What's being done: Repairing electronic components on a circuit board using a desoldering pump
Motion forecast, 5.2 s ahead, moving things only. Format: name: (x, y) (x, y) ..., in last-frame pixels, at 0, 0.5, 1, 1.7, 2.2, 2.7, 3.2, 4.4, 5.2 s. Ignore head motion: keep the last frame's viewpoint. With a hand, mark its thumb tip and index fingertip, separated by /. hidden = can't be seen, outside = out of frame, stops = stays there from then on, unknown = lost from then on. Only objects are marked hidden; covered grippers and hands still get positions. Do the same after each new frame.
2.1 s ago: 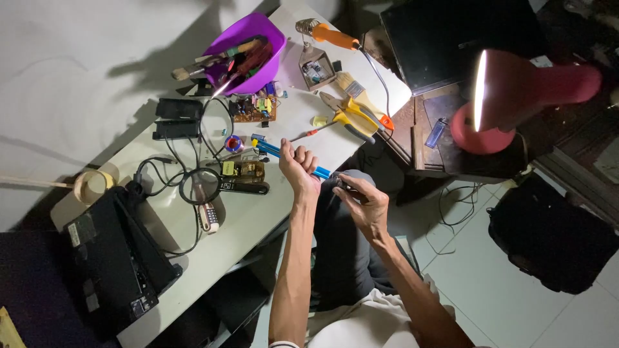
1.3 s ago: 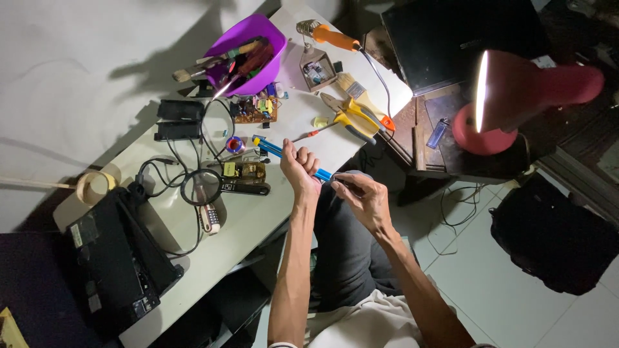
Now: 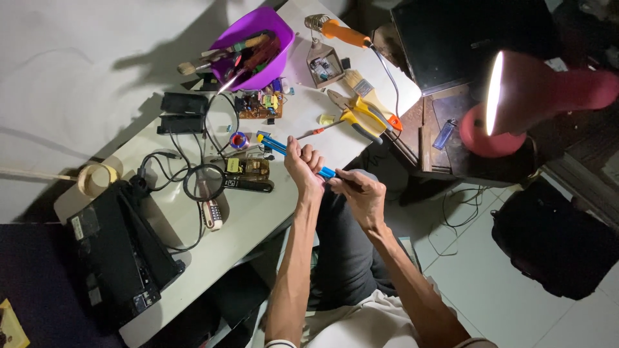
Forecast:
right hand: (333, 179)/(334, 170) (332, 184)/(336, 168) (334, 184)/(336, 177) (336, 179)/(333, 197) (340, 168)/(337, 196) (342, 172)/(339, 196) (341, 170)/(330, 191) (337, 176)/(335, 183) (341, 172)/(336, 191)

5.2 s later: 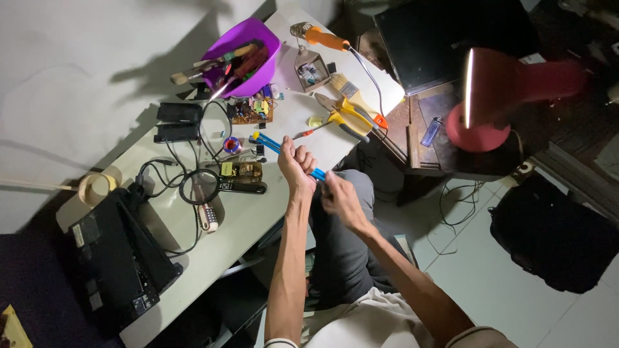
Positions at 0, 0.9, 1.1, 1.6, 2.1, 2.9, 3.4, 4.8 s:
blue and yellow desoldering pump: (297, 161) (295, 161) (295, 162) (296, 160) (296, 161) (297, 162) (295, 160) (304, 172)
left hand: (287, 135)/(290, 157) (286, 136)/(289, 159) (286, 135)/(289, 158) (288, 135)/(291, 158) (286, 135)/(289, 158) (290, 134)/(291, 157) (288, 135)/(290, 158) (268, 136)/(302, 171)
right hand: (329, 171)/(325, 190) (323, 181)/(327, 188) (328, 167)/(323, 190) (329, 170)/(323, 189) (319, 184)/(322, 180) (325, 179)/(321, 191) (325, 180)/(324, 184) (326, 195)/(322, 197)

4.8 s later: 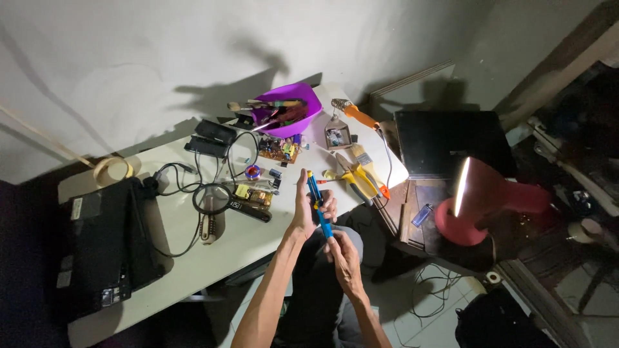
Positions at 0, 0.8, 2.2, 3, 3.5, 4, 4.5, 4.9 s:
blue and yellow desoldering pump: (320, 210) (327, 213) (321, 215) (357, 235) (370, 226) (376, 228) (360, 233) (331, 223)
left hand: (303, 169)/(322, 208) (320, 187)/(340, 191) (308, 184)/(317, 202) (359, 221)/(365, 215) (358, 257)/(356, 238) (353, 257)/(352, 240) (321, 233)/(326, 228) (310, 187)/(319, 189)
right hand: (331, 237)/(325, 239) (334, 239)/(327, 237) (328, 234)/(322, 227) (369, 203)/(348, 235) (401, 201)/(377, 232) (417, 205)/(394, 226) (413, 237)/(382, 222) (347, 264)/(350, 248)

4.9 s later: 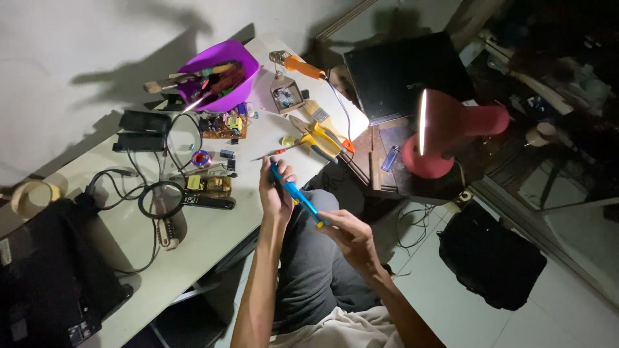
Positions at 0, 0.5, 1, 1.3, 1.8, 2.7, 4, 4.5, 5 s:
blue and yellow desoldering pump: (294, 192) (289, 183) (286, 183) (289, 185) (286, 188) (291, 193) (286, 187) (286, 181) (294, 174)
left hand: (264, 159)/(275, 159) (261, 146)/(275, 148) (266, 145)/(273, 143) (266, 144)/(276, 156) (272, 147)/(275, 156) (270, 145)/(281, 156) (262, 143)/(274, 153) (254, 145)/(272, 149) (265, 146)/(276, 140)
right hand: (319, 230)/(318, 213) (311, 221)/(300, 210) (306, 222)/(303, 209) (305, 223)/(301, 211) (301, 227)/(300, 221) (303, 212)/(304, 210) (296, 200)/(293, 193) (298, 198)/(293, 187) (313, 192)/(304, 181)

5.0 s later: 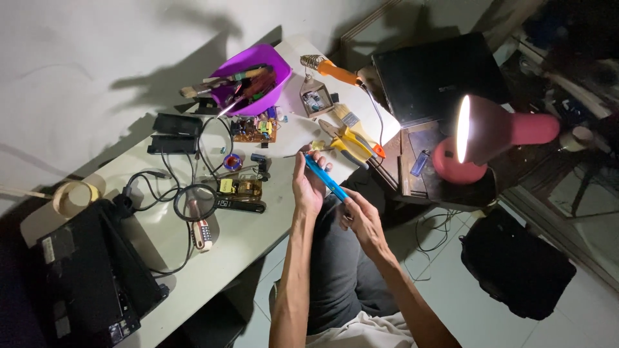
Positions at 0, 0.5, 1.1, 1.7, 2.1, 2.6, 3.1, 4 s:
blue and yellow desoldering pump: (328, 181) (329, 178) (334, 180) (338, 179) (350, 173) (351, 162) (318, 188) (311, 191)
left hand: (299, 152)/(309, 146) (301, 153)/(313, 139) (310, 156)/(321, 140) (315, 160)/(315, 152) (302, 163)/(309, 152) (324, 170)/(333, 148) (290, 98)/(336, 136) (310, 109)/(337, 158)
right hand: (347, 200)/(337, 188) (348, 200)/(339, 188) (349, 203)/(344, 191) (359, 198)/(352, 189) (364, 175)/(366, 170) (360, 145)/(345, 137) (317, 166)/(302, 181) (305, 177)/(294, 185)

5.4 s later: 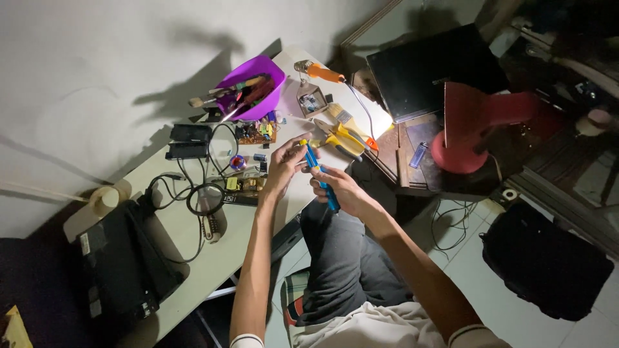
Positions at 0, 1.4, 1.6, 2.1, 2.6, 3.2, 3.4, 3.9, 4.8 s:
blue and yellow desoldering pump: (320, 177) (326, 181) (319, 183) (320, 188) (321, 201) (338, 206) (337, 178) (332, 180) (307, 182)
left hand: (305, 146)/(307, 133) (323, 160)/(328, 151) (317, 159)/(321, 152) (316, 156)/(319, 150) (318, 165)/(323, 173) (335, 173)/(345, 175) (343, 190)/(332, 166) (321, 191)/(322, 162) (279, 147)/(291, 159)
right hand: (311, 167)/(311, 175) (325, 152)/(322, 174) (321, 147)/(315, 176) (318, 161)/(326, 191) (321, 183)/(325, 205) (340, 167)/(341, 200) (351, 147)/(336, 181) (368, 162)/(363, 161) (322, 212)/(319, 203)

